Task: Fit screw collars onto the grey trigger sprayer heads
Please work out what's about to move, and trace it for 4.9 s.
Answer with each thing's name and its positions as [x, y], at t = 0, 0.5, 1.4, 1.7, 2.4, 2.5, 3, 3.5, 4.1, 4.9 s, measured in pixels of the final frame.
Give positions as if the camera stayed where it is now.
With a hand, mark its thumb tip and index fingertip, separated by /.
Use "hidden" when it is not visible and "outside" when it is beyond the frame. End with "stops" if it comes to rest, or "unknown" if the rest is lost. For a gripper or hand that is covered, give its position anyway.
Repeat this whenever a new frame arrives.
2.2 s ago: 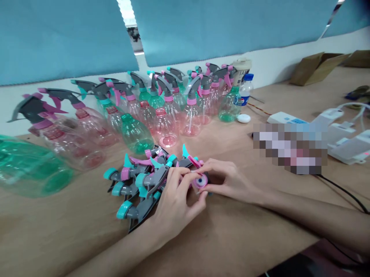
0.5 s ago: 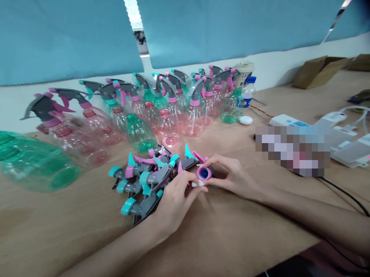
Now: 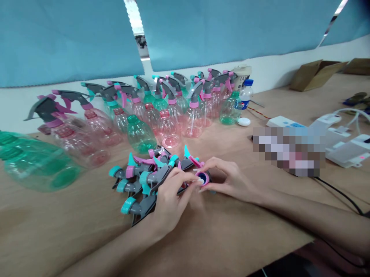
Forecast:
grey sprayer head with pink collar: [203, 176] [205, 177] [206, 174] [206, 176] [207, 175] [207, 174] [208, 177] [208, 177] [205, 176] [194, 165]
small white gasket: [201, 180] [205, 180] [205, 177] [205, 179] [206, 177] [207, 177] hidden hidden hidden [190, 172]
left hand: [197, 182]/[200, 182] [201, 184]/[209, 174] [204, 191]/[207, 185] [205, 191]/[206, 185] [205, 191]/[207, 186] [205, 191]/[207, 185] [206, 194]/[208, 188] [206, 193]/[208, 188] [204, 188]/[203, 182] [175, 217]/[184, 204]
right hand: [203, 190]/[200, 173] [204, 192]/[202, 173] [205, 187]/[203, 171] [204, 189]/[203, 174] [206, 186]/[203, 173] [206, 185]/[204, 172] [204, 190]/[204, 175] [205, 189]/[203, 176] [204, 189]/[202, 176] [187, 186]/[187, 173]

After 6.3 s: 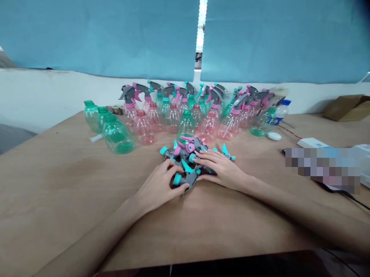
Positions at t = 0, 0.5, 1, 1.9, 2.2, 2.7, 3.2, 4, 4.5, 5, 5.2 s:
grey sprayer head with teal collar: [186, 180] [189, 183] [190, 187] [197, 182] [222, 173] [239, 168] stops
small white gasket: hidden hidden [185, 185] [192, 180] [225, 173] [234, 171] [241, 169] stops
grey sprayer head with pink collar: [208, 171] [210, 172] [221, 173] [226, 182] [206, 172] stops
left hand: [186, 184]/[184, 176] [190, 194]/[187, 181] [188, 194]/[189, 182] [198, 188]/[196, 175] [228, 179]/[232, 169] [234, 171]/[249, 167] [232, 172]/[243, 168] [239, 175]/[240, 169] [239, 176]/[244, 170] [241, 177]/[240, 173] [240, 176]/[241, 173]
right hand: [199, 179]/[193, 162] [201, 182]/[196, 159] [217, 183]/[215, 175] [222, 196]/[220, 181] [248, 174]/[244, 168] [239, 177]/[234, 162] [239, 175]/[234, 165] [239, 179]/[231, 164] [240, 175]/[234, 165] [240, 179]/[233, 169] [240, 177]/[235, 168]

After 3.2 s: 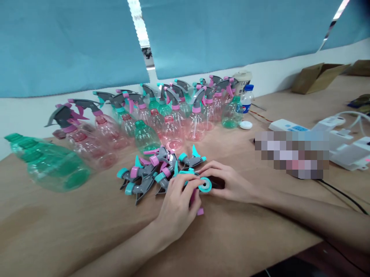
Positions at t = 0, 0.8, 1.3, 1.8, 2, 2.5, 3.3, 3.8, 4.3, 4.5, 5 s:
left hand: [196, 191]/[205, 184] [203, 193]/[204, 185] [203, 194]/[208, 185] [205, 195]/[205, 189] [204, 194]/[205, 189] [204, 192]/[206, 181] [205, 193]/[207, 186] [207, 191]/[205, 185] [205, 190]/[204, 183] stops

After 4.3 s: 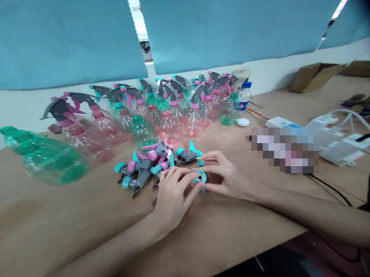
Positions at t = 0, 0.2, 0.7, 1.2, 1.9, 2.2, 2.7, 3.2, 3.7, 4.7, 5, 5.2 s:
grey sprayer head with teal collar: [201, 177] [200, 178] [198, 178] [197, 178] [198, 178] [200, 170] [201, 169] [200, 176] stops
left hand: [201, 183]/[200, 177] [201, 184]/[200, 178] [200, 183]/[198, 178] [199, 183]/[197, 178] [197, 184]/[197, 185] [196, 184]/[195, 189] [196, 184]/[196, 185] [194, 177]/[194, 177] [195, 179]/[197, 175] [200, 190]/[201, 185] stops
right hand: [202, 187]/[195, 173] [201, 186]/[194, 173] [200, 187]/[193, 174] [198, 186]/[193, 175] [198, 185]/[191, 176] [200, 177]/[196, 170] [200, 178]/[197, 172] [198, 186]/[194, 173] [197, 187]/[193, 176] [200, 185]/[194, 174] stops

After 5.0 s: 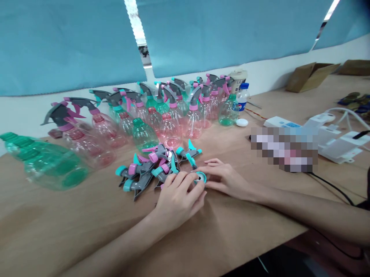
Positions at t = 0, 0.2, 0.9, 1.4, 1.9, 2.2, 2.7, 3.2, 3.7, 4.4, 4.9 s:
grey sprayer head with teal collar: [201, 178] [201, 179] [201, 178] [201, 177] [200, 180] [201, 178] [200, 179] [201, 174] [235, 140] [231, 144] [231, 144]
small white gasket: [200, 178] [201, 179] [200, 178] [201, 177] [200, 181] [201, 178] [200, 180] [200, 175] [233, 140] [227, 146] [227, 146]
grey sprayer head with pink collar: [162, 195] [162, 195] [162, 195] hidden hidden hidden hidden hidden [177, 198] [179, 199] [177, 203]
left hand: [202, 190]/[202, 186] [203, 191]/[202, 188] [203, 193]/[204, 186] [198, 185]/[198, 180] [202, 191]/[204, 186] [201, 188]/[200, 180] [201, 190]/[201, 178] [199, 190]/[200, 182] [178, 195]/[176, 185] [174, 200]/[171, 194] [169, 197]/[172, 189]
right hand: [202, 184]/[194, 174] [202, 184]/[194, 175] [202, 183]/[194, 174] [202, 183]/[195, 173] [202, 187]/[192, 177] [201, 184]/[194, 176] [201, 186]/[194, 178] [202, 181]/[197, 172] [228, 148]/[230, 140] [176, 198]/[173, 184] [181, 198]/[178, 182]

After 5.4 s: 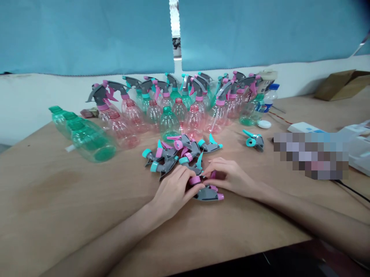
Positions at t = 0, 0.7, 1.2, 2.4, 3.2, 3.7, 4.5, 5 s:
grey sprayer head with pink collar: [204, 190] [198, 176] [198, 177] [198, 177] [203, 180] [204, 174] stops
left hand: [203, 186]/[196, 182] [195, 177]/[189, 180] [198, 180]/[191, 180] [198, 179]/[191, 180] [201, 185]/[201, 183] [198, 183]/[201, 176] [197, 182]/[204, 176] [202, 184]/[206, 175]
right hand: [204, 182]/[204, 178] [205, 187]/[201, 179] [199, 197]/[198, 177] [198, 191]/[198, 176] [198, 193]/[199, 175] [203, 180]/[201, 172] [206, 181]/[200, 174] [205, 179]/[196, 169]

